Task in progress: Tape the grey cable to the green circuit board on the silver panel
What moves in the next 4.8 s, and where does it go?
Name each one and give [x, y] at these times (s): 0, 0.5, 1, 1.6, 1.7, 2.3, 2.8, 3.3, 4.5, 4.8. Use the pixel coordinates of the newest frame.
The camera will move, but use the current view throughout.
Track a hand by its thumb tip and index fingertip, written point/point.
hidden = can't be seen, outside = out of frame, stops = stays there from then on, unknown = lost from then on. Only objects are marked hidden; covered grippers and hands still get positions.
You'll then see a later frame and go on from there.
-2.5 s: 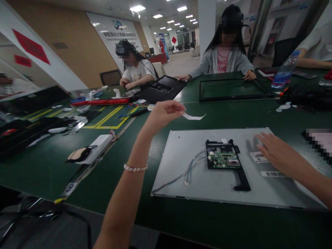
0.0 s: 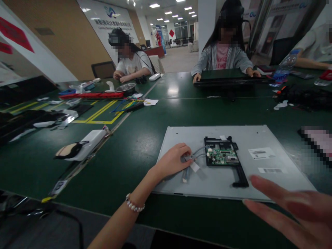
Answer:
silver panel: [226, 160] [226, 160] [226, 160] [225, 161] [222, 160] [195, 162] [176, 154] [159, 151] stops
green circuit board in black bracket: [222, 154] [222, 154] [222, 154] [222, 154] [222, 154] [222, 154] [222, 154] [222, 154] [142, 132] [144, 132]
grey cable: [186, 168] [187, 168] [103, 156] stops
long white tape strip: [193, 165] [195, 165] [194, 166] [123, 153] [105, 149] stops
left hand: [191, 161]/[191, 158] [191, 160]/[191, 158] [191, 160]/[193, 154] [206, 164]/[209, 159] [237, 187]/[241, 176] [279, 218]/[258, 177] [241, 205]/[222, 166] [157, 177]/[153, 159] [151, 136]/[147, 128] [147, 126]/[148, 118]

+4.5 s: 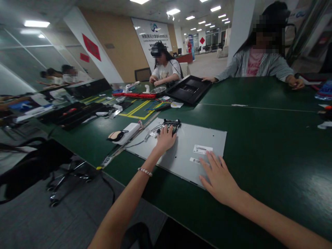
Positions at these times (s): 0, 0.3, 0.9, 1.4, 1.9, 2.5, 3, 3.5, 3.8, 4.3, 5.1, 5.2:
silver panel: [182, 147] [182, 147] [182, 147] [182, 147] [182, 147] [182, 147] [182, 148] [190, 153] [195, 156] [203, 160] [206, 161] [208, 162]
long white tape strip: [153, 134] [153, 134] hidden hidden [168, 109] [171, 116] stops
left hand: [175, 133]/[172, 126] [172, 124]/[174, 117] [166, 124]/[167, 119] [155, 135]/[155, 136] [167, 114]/[167, 115] [158, 122]/[155, 119] [151, 127]/[151, 126] [152, 128]/[153, 129] [155, 128]/[156, 129] [164, 128]/[163, 130] [168, 129]/[166, 131] [169, 129]/[167, 131]
right hand: [200, 176]/[201, 159] [200, 176]/[200, 160] [200, 176]/[200, 159] [201, 177]/[201, 159] [200, 177]/[200, 160] [201, 177]/[200, 159] [210, 168]/[209, 151] [249, 151]/[241, 144] [264, 154]/[252, 146] [292, 155]/[273, 150] [293, 155]/[278, 149] [293, 156]/[278, 150]

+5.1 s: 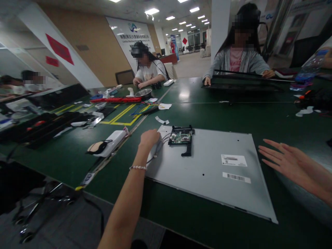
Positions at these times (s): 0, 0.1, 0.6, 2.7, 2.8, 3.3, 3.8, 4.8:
silver panel: [201, 162] [203, 162] [207, 164] [250, 170] stops
green circuit board in black bracket: [181, 137] [181, 137] [181, 137] [181, 137] [181, 137] [223, 144] [236, 152] [240, 157]
left hand: [158, 134]/[156, 136] [159, 134]/[157, 136] [161, 134]/[159, 137] [189, 132]/[186, 131] [198, 137]/[195, 126] [211, 155]/[212, 128] [223, 165]/[221, 134] unknown
right hand: [281, 146]/[266, 142] [281, 146]/[267, 142] [284, 145]/[269, 139] [280, 152]/[280, 142] [280, 152]/[280, 142] [281, 151]/[281, 141] [281, 152]/[281, 142] [259, 164]/[256, 140]

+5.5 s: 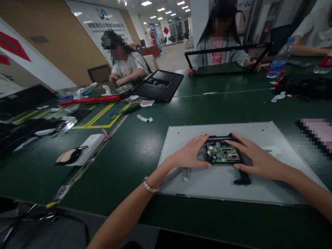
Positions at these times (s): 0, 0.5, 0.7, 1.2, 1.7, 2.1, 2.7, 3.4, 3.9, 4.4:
long white tape strip: [143, 118] [143, 118] [140, 118] [143, 122] [154, 126] [164, 130] [178, 136] stops
short white tape strip: [150, 120] hidden hidden hidden hidden hidden [218, 126] [225, 133] hidden hidden
left hand: [212, 170]/[211, 135] [157, 121]/[152, 115] [155, 123]/[152, 119] [153, 125]/[153, 127] [158, 128]/[160, 131] [183, 138]/[184, 141] [216, 129]/[214, 130] [222, 135]/[223, 136] [223, 137]/[221, 139] [224, 136]/[223, 137]

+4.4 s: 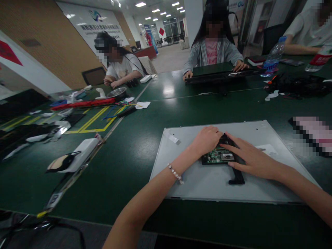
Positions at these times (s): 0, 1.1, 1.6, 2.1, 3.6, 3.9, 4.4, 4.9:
long white tape strip: [174, 139] [171, 138] [186, 145] [190, 163] stops
left hand: [220, 137]/[219, 138] [165, 136]/[166, 134] [175, 137]/[178, 138] [182, 151]/[185, 152] [189, 164]/[181, 161] [186, 162]/[180, 161] [187, 161]/[181, 162] [189, 164]/[180, 162]
right hand: [231, 164]/[221, 146] [232, 158]/[223, 141] [230, 158]/[221, 141] [213, 183]/[201, 164] [197, 196]/[189, 176] [197, 193]/[190, 177] [198, 191]/[192, 180] [197, 192]/[189, 175]

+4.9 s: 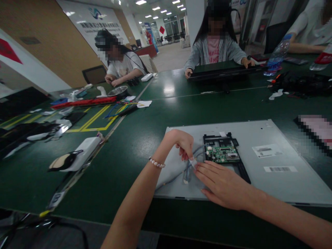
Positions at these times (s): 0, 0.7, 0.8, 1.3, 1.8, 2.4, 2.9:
left hand: [193, 163]/[184, 161] [191, 162]/[184, 160] [191, 161]/[184, 161] [188, 158]/[183, 160] [184, 157]/[180, 159] [230, 169]/[227, 172] [275, 210]/[268, 179]
right hand: [202, 191]/[194, 174] [201, 193]/[195, 177] [202, 192]/[195, 178] [205, 190]/[198, 182] [206, 191]/[199, 184] [282, 138]/[288, 143] [276, 141]/[284, 149]

